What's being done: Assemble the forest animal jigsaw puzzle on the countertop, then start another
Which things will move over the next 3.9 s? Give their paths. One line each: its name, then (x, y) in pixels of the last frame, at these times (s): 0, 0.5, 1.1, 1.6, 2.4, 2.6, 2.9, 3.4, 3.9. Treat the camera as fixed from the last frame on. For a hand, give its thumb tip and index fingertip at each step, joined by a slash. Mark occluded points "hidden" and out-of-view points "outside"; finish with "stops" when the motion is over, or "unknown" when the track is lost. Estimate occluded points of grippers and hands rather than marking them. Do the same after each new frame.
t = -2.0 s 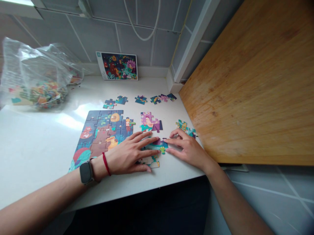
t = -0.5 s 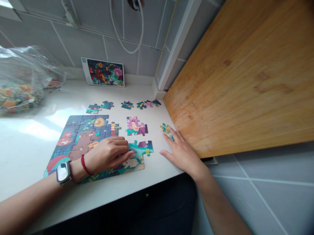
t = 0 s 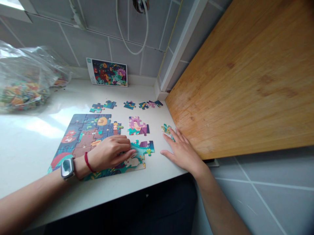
pink flower puzzle section: (138, 127) (138, 127) (138, 127) (140, 129) stops
left hand: (134, 151)/(126, 158) (128, 138)/(134, 130) (130, 135)/(133, 132) (133, 139)/(133, 136) (134, 141)/(137, 137) (134, 142)/(137, 138) (133, 143)/(137, 140) (133, 144)/(137, 142) (132, 142)/(137, 137)
right hand: (161, 151)/(162, 135) (153, 136)/(149, 129) (147, 134)/(142, 129) (149, 136)/(143, 131) (150, 140)/(144, 135) (150, 142)/(145, 136) (150, 143)/(146, 137) (144, 153)/(138, 141) (154, 139)/(147, 131)

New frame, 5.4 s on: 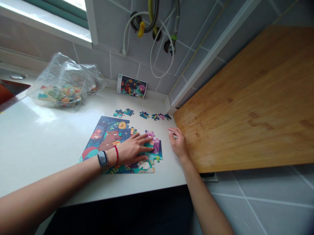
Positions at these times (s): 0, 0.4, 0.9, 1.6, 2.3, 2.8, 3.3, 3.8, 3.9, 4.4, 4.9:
pink and navy puzzle piece: (161, 117) (160, 117) (163, 120) (158, 132) stops
left hand: (147, 158)/(153, 150) (148, 159)/(153, 149) (149, 151)/(151, 148) stops
right hand: (170, 131)/(166, 128) (159, 118)/(158, 114) (161, 120)/(161, 116) (158, 132)/(158, 131) (157, 134)/(157, 130) (163, 127)/(161, 128) (183, 122)/(178, 124) stops

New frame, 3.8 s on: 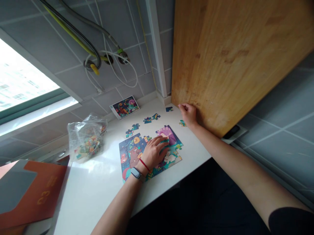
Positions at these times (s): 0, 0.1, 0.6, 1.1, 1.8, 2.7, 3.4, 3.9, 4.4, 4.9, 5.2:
teal and blue puzzle piece: (129, 133) (129, 133) (129, 133) (129, 133) (129, 133) (129, 133) (128, 133) (129, 131) (145, 132) (156, 138) (156, 136)
left hand: (168, 148)/(170, 144) (168, 148)/(170, 144) (168, 148)/(170, 144) (168, 147)/(170, 144) (168, 147)/(170, 144) (153, 140)/(155, 137) (131, 134)/(126, 128) (128, 134)/(125, 127) (142, 133)/(138, 125) (154, 140)/(155, 135) (153, 139)/(154, 136)
right hand: (179, 104)/(179, 108) (179, 104)/(179, 108) (178, 105)/(179, 109) (177, 105)/(178, 109) (176, 106)/(177, 110) (176, 105)/(177, 111) (176, 105)/(176, 112) (176, 105)/(174, 112) (165, 122)/(165, 124) (159, 141)/(154, 134) (159, 137)/(157, 133)

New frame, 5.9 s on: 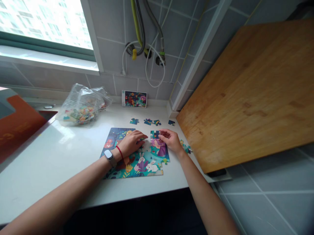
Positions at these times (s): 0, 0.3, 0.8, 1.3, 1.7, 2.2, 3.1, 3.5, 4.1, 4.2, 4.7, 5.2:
teal and blue puzzle piece: (155, 134) (155, 134) (157, 133) (162, 132) (154, 132) (153, 133) (153, 133) (154, 133) stops
left hand: (144, 140)/(147, 139) (144, 142)/(148, 140) (141, 132)/(146, 129) (142, 132)/(146, 137) (142, 132)/(147, 137) (148, 138)/(150, 142) (152, 147)/(154, 142) stops
right hand: (158, 136)/(158, 131) (158, 136)/(158, 131) (162, 132)/(162, 129) (164, 130)/(165, 128) (156, 131)/(156, 128) (156, 132)/(155, 130) (159, 132)/(158, 131) (160, 135)/(155, 133) (161, 136)/(155, 135) (161, 135)/(155, 135) (154, 134)/(152, 128) (151, 137)/(151, 130)

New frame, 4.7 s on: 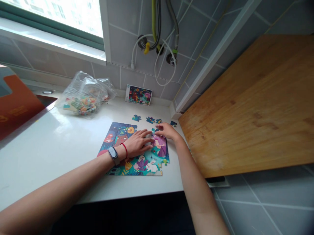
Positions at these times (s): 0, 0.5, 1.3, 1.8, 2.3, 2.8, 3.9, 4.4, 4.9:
teal and blue puzzle piece: (156, 130) (156, 130) (155, 131) (152, 134) (153, 134) (152, 137) (151, 136) stops
left hand: (152, 147)/(154, 142) (152, 147)/(154, 142) (145, 128)/(147, 131) (145, 132)/(145, 130) (146, 131)/(141, 133) (147, 138)/(144, 140) (147, 141)/(148, 133) (148, 140)/(146, 134) (148, 140)/(146, 137)
right hand: (155, 133)/(154, 127) (152, 136)/(152, 129) (151, 130)/(149, 128) (147, 131)/(145, 130) (149, 128)/(149, 128) (149, 132)/(146, 132) (151, 137)/(151, 135) (150, 138)/(150, 136) (149, 137)/(148, 134)

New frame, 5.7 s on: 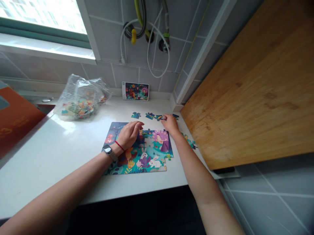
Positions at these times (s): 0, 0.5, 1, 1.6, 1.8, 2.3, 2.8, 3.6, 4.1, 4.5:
left hand: (140, 124)/(144, 126) (141, 125)/(145, 128) (143, 126)/(144, 133) (146, 130)/(145, 132) (145, 130)/(145, 133) (146, 130)/(145, 133) (146, 130)/(145, 133) (145, 130)/(144, 133) stops
right hand: (161, 120)/(161, 115) (157, 121)/(156, 115) (157, 121)/(158, 116) (157, 121)/(157, 116) (166, 117)/(166, 113) (173, 119)/(172, 114) (159, 123)/(159, 117) (183, 114)/(181, 114) (185, 142)/(185, 137) (185, 142)/(184, 135)

